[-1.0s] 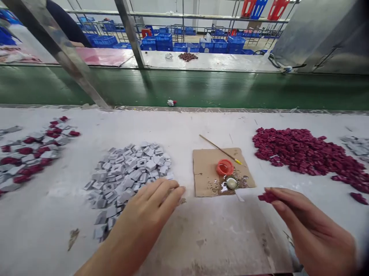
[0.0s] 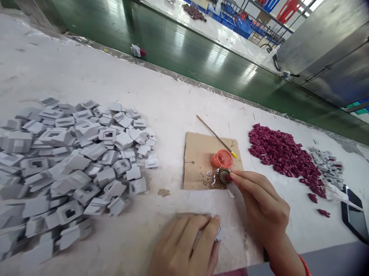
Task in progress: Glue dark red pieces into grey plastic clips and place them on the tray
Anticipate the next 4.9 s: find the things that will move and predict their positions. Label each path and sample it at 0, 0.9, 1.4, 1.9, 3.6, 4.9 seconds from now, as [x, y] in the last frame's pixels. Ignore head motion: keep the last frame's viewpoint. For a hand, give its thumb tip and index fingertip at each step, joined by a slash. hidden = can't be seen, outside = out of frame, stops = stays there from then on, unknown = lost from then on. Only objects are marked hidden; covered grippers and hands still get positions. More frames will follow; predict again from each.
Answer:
dark red plastic piece: [229, 177] [219, 227] [217, 231] [221, 52] [204, 48] [204, 48]
grey plastic clip: hidden [213, 230] [214, 230] [214, 58] [199, 45] [199, 45]
dark red plastic piece: hidden hidden hidden hidden [271, 232] [230, 177]
handful of dark red pieces: hidden hidden hidden [275, 146] [274, 189] [274, 189]
right hand: [241, 182]/[229, 176] [229, 231]/[224, 231] [230, 246]/[224, 235] [258, 156]/[253, 143] [291, 241]/[285, 229] [238, 182]/[230, 174]

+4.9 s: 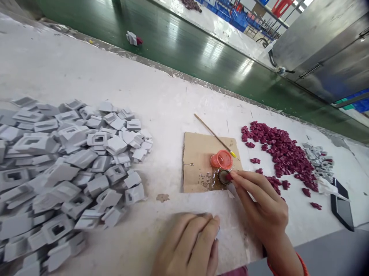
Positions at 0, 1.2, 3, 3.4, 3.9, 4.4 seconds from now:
dark red plastic piece: [229, 177] [219, 231] [201, 54] stops
grey plastic clip: [217, 232] [212, 232] [195, 52] stops
dark red plastic piece: hidden hidden hidden hidden [274, 215] [235, 180]
grey plastic clip: hidden hidden hidden hidden [147, 194] [199, 247]
left hand: [207, 233]/[219, 221] [207, 234]/[214, 222] [184, 120]/[189, 107] [132, 187]/[141, 201] [134, 202]/[145, 201] [185, 244]/[207, 237]
right hand: [238, 183]/[231, 176] [229, 236]/[226, 236] unknown

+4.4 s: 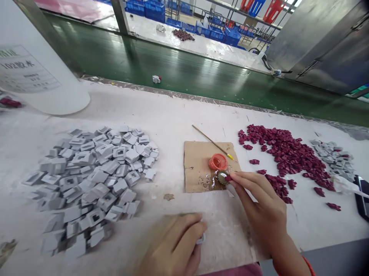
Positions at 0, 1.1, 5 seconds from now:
dark red plastic piece: [228, 178] [211, 225] [146, 88]
grey plastic clip: [201, 238] [201, 232] [142, 88]
left hand: [189, 236]/[207, 229] [207, 237]/[201, 234] [207, 246]/[202, 228]
right hand: [236, 182]/[230, 177] [227, 227]/[225, 229] [238, 184]/[229, 179]

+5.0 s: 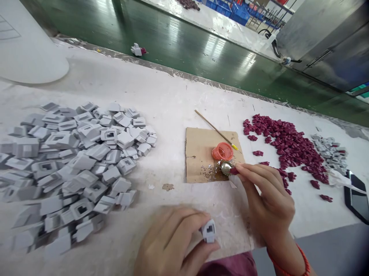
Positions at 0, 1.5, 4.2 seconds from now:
dark red plastic piece: [234, 171] [221, 67] [153, 45]
grey plastic clip: [209, 231] [215, 73] [146, 42]
left hand: [209, 238]/[204, 220] [220, 84]/[212, 76] [215, 237]/[222, 220]
right hand: [244, 176]/[237, 170] [290, 210]/[280, 198] [244, 174]/[236, 168]

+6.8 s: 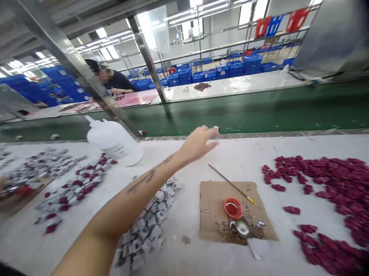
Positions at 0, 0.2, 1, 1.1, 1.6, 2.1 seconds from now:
dark red plastic piece: [219, 129] [188, 142] stops
grey plastic clip: [216, 129] [185, 142] stops
dark red plastic piece: hidden hidden [251, 243] [245, 236] [239, 232] [244, 235]
left hand: [216, 146]/[215, 140] [170, 209]/[172, 204] outside outside outside outside

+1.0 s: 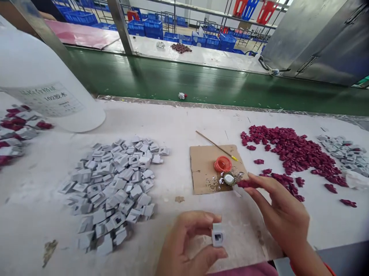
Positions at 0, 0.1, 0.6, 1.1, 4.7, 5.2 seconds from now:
dark red plastic piece: [246, 184] [240, 181] [232, 180] [237, 181] [172, 99] [172, 99]
grey plastic clip: [218, 235] [218, 236] [217, 247] [224, 240] [169, 98] [169, 98]
left hand: [227, 248]/[212, 222] [225, 247]/[217, 220] [229, 260]/[227, 236] [220, 247]/[230, 235] unknown
right hand: [249, 188]/[247, 178] [245, 184]/[241, 177] [239, 181]/[230, 177] [242, 182]/[237, 175] [241, 182]/[233, 178] [242, 187]/[237, 182]

